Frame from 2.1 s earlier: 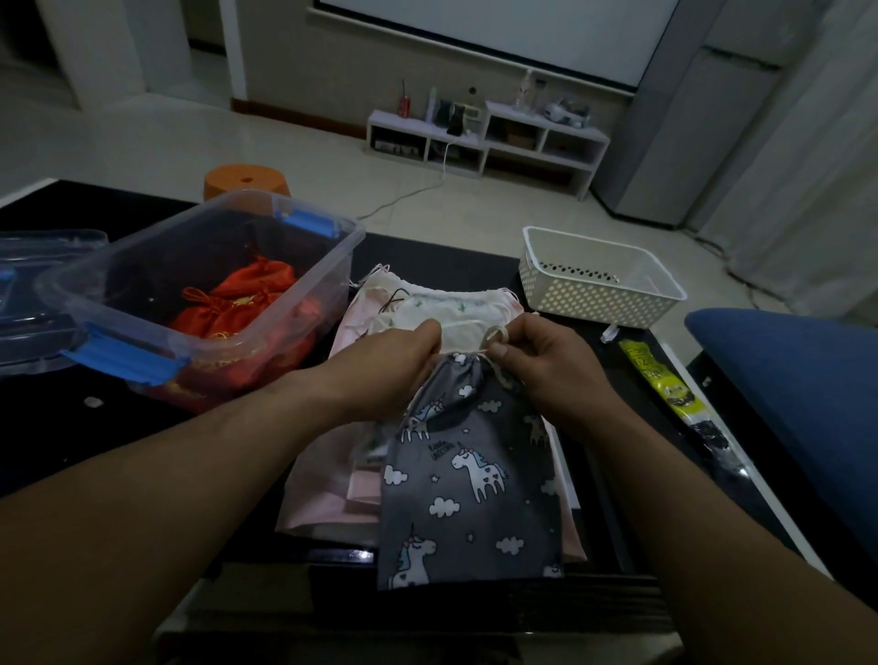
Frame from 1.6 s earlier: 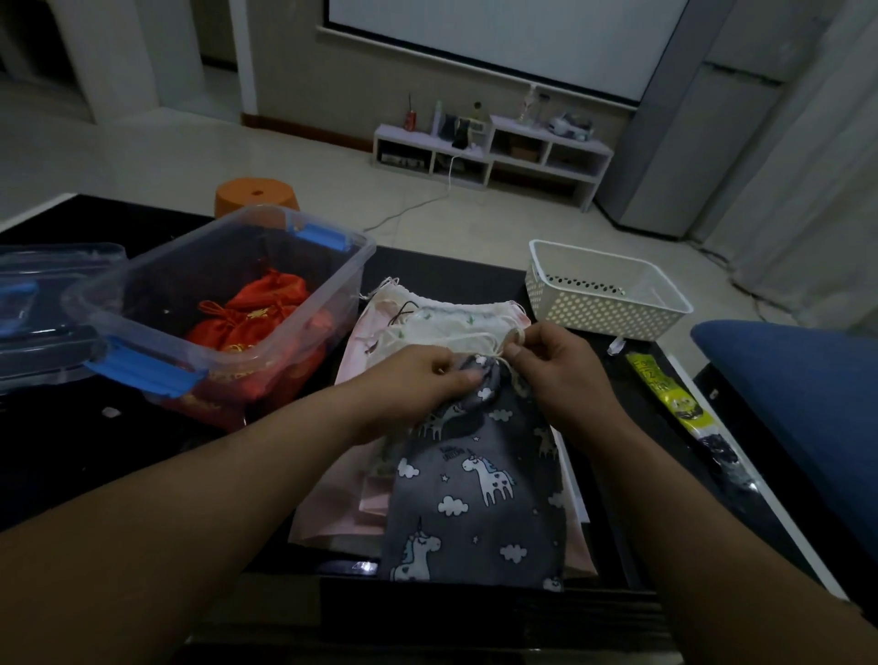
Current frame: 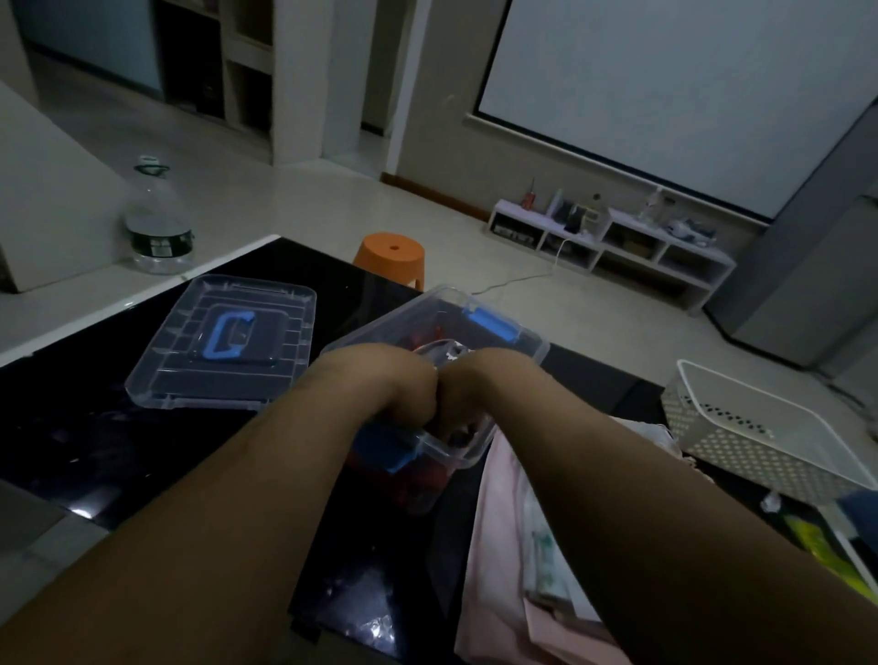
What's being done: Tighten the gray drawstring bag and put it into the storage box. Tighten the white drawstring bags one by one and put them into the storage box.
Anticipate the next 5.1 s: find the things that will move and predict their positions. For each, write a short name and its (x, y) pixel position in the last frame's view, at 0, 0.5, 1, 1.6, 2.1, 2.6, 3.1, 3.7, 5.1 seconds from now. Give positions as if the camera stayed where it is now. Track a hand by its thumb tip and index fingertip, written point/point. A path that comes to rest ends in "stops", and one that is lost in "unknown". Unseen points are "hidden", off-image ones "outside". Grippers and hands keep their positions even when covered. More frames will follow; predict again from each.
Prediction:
gray unicorn drawstring bag: (450, 355) (454, 346) (446, 421) (420, 388) stops
white drawstring bag with green label: (560, 565) (560, 565) (560, 565) (560, 565) (677, 571) (726, 611) (712, 597) (784, 645) (681, 570)
left hand: (423, 420)/(422, 409) (401, 381)/(408, 374) (419, 390)/(421, 387) (617, 412)/(603, 396) (570, 483)/(560, 499) (633, 453)/(606, 457) (564, 428)/(587, 446) (680, 446)/(662, 471) (593, 405)/(605, 420)
right hand: (444, 426)/(446, 421) (429, 419)/(419, 393) (423, 389)/(426, 363) (689, 438)/(692, 416) (651, 502)/(662, 528) (689, 476)/(653, 478) (719, 511)/(714, 506) (706, 436)/(681, 433) (682, 455)/(658, 455)

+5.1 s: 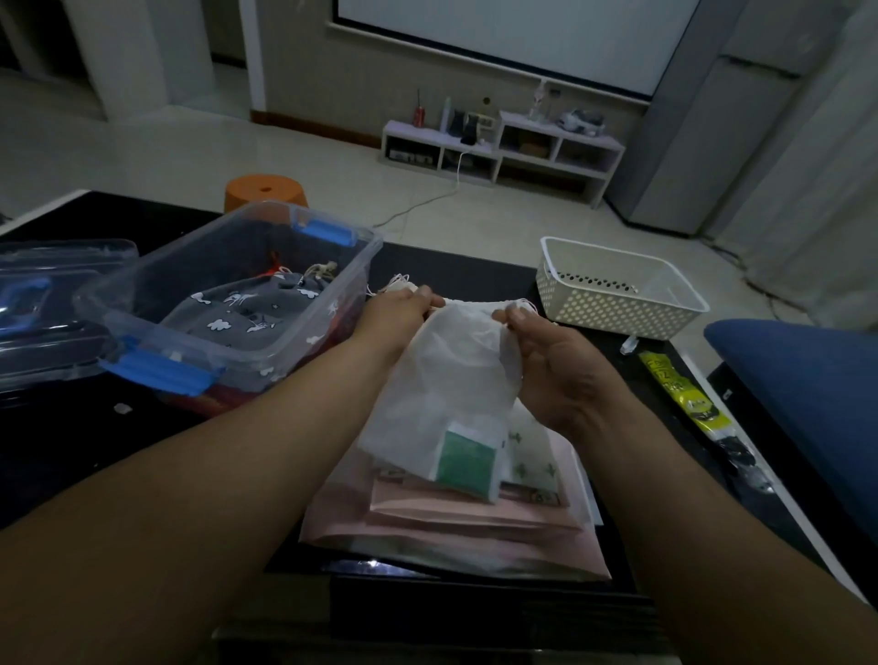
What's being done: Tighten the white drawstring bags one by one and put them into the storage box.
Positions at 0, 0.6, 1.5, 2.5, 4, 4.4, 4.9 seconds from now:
white drawstring bag with green label: (446, 400) (467, 458) (463, 442) (474, 452) (470, 441) (475, 443) (462, 445)
left hand: (424, 286)/(443, 300) (473, 274)/(487, 295) (468, 331)/(467, 334) (482, 362)/(469, 371) (460, 330)/(444, 350) (443, 344)/(428, 359) (459, 322)/(439, 353)
right hand: (505, 311)/(485, 318) (477, 357)/(469, 369) (486, 342)/(478, 356) (486, 350)/(480, 347) (496, 340)/(494, 345) (500, 348)/(496, 354) (480, 354)/(473, 369)

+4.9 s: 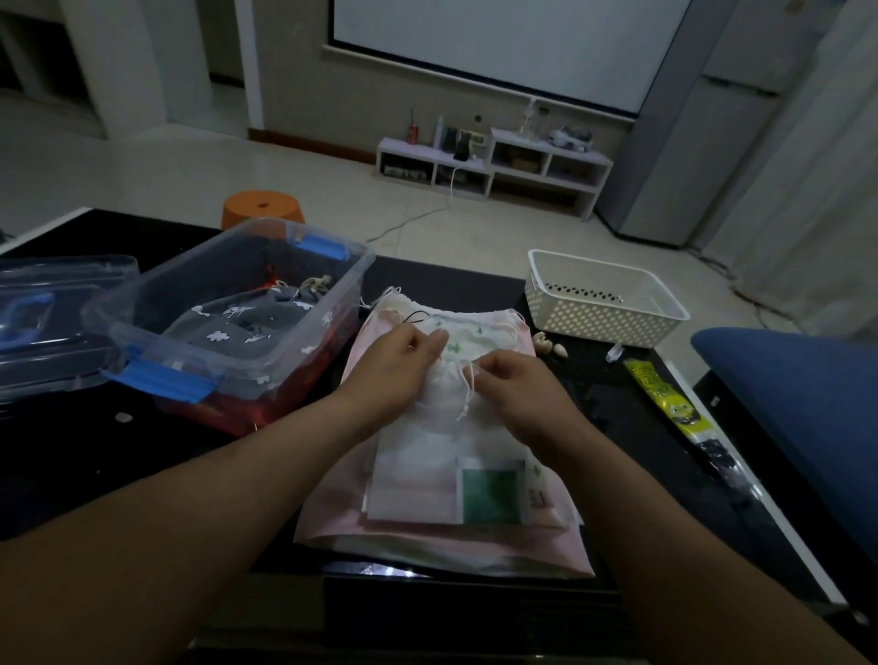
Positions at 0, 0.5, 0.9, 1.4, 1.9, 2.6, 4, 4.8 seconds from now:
white drawstring bag with green label: (449, 447) (444, 432) (454, 419) (307, 237) (284, 305) (251, 311) stops
white cactus-print drawstring bag: (464, 341) (464, 341) (464, 341) (464, 341) (464, 341) (464, 341) (455, 485) (443, 455)
left hand: (447, 331)/(428, 361) (453, 344)/(439, 370) (435, 340)/(441, 374) (234, 160)/(263, 190) (275, 345)/(292, 326) (385, 261)/(391, 276) (409, 364)/(405, 381) (419, 330)/(412, 355)
right hand: (468, 362)/(461, 376) (487, 354)/(470, 365) (501, 355)/(483, 360) (471, 323)/(441, 347) (454, 323)/(429, 349) (479, 328)/(458, 348) (506, 376)/(507, 398) (498, 352)/(473, 357)

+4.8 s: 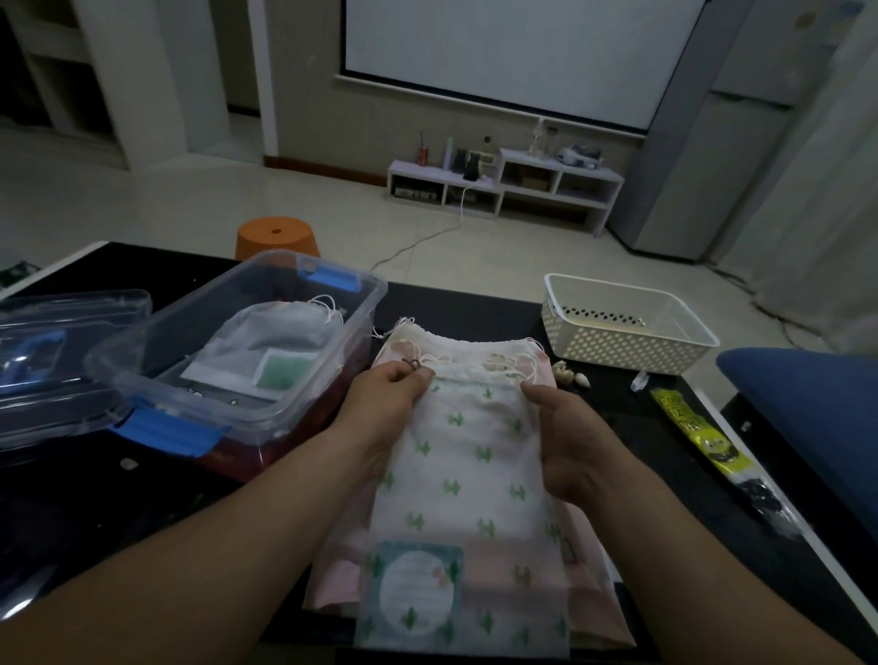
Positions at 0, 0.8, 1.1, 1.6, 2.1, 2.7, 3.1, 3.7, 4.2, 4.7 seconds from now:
white cactus-print drawstring bag: (464, 510) (465, 517) (463, 544) (469, 558) (482, 549) (459, 538) (455, 559) (462, 554) (471, 552) (476, 553)
left hand: (434, 367)/(427, 393) (410, 382)/(407, 377) (429, 365)/(432, 376) (492, 365)/(510, 389) (482, 354)/(495, 372) (432, 333)/(449, 352) (457, 309)/(478, 322) (491, 384)/(482, 383) (480, 413)/(475, 429) (488, 417)/(480, 415)
right hand: (519, 389)/(492, 393) (566, 392)/(571, 392) (564, 381)/(567, 393) (510, 338)/(483, 345) (521, 349)/(504, 378) (479, 396)/(460, 403) (460, 422)/(448, 421) (486, 415)/(468, 413) (487, 408)/(481, 407) (491, 409)/(487, 407)

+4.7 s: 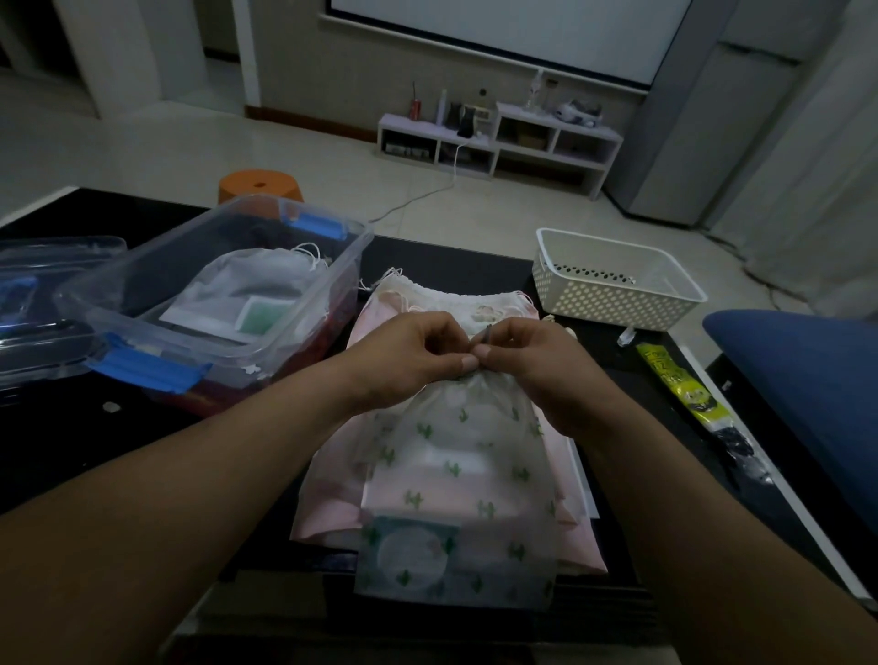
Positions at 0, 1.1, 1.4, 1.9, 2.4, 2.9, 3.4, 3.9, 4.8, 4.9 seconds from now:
white cactus-print drawstring bag: (460, 491) (488, 492) (484, 492) (467, 476) (480, 488) (481, 484) (474, 485) (473, 485) (246, 230) (251, 277)
left hand: (474, 362)/(466, 360) (478, 360)/(468, 366) (462, 366)/(449, 368) (470, 340)/(463, 354) (463, 357)/(462, 373) (452, 348)/(442, 356) (419, 360)/(416, 361) (430, 340)/(428, 338) (195, 151)/(182, 110) (237, 228)/(250, 220)
right hand: (477, 354)/(473, 353) (477, 344)/(471, 345) (471, 348)/(464, 350) (476, 327)/(469, 329) (474, 340)/(467, 344) (486, 333)/(478, 337) (486, 348)/(478, 352) (474, 365)/(474, 384) (298, 211)/(303, 234) (277, 241)/(310, 258)

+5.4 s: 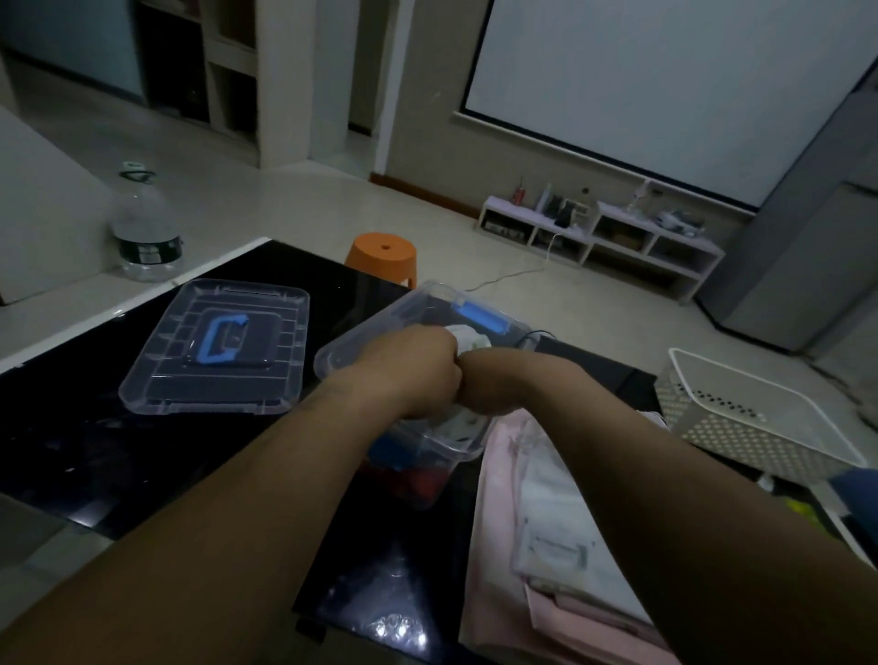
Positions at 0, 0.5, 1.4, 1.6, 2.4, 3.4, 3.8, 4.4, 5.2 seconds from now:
white cactus-print drawstring bag: (461, 411) (467, 354) (478, 389) stops
white drawstring bag with pale label: (569, 521) (569, 521) (603, 530) (604, 533) (621, 542) (642, 544) (659, 536) (717, 511) (691, 554)
left hand: (454, 361)/(459, 366) (529, 385)/(488, 389) (551, 453)/(549, 448) (556, 449)/(549, 451) (587, 428)/(570, 447) (573, 402)/(584, 403) (562, 368)/(564, 368) (559, 334)/(569, 337) (722, 411)/(718, 423)
right hand: (466, 390)/(459, 395) (523, 376)/(492, 366) (655, 508)/(660, 514) (639, 479)/(654, 492) (725, 449)/(721, 453) (769, 493)/(762, 491) (816, 517)/(840, 524) outside (739, 392)/(722, 393)

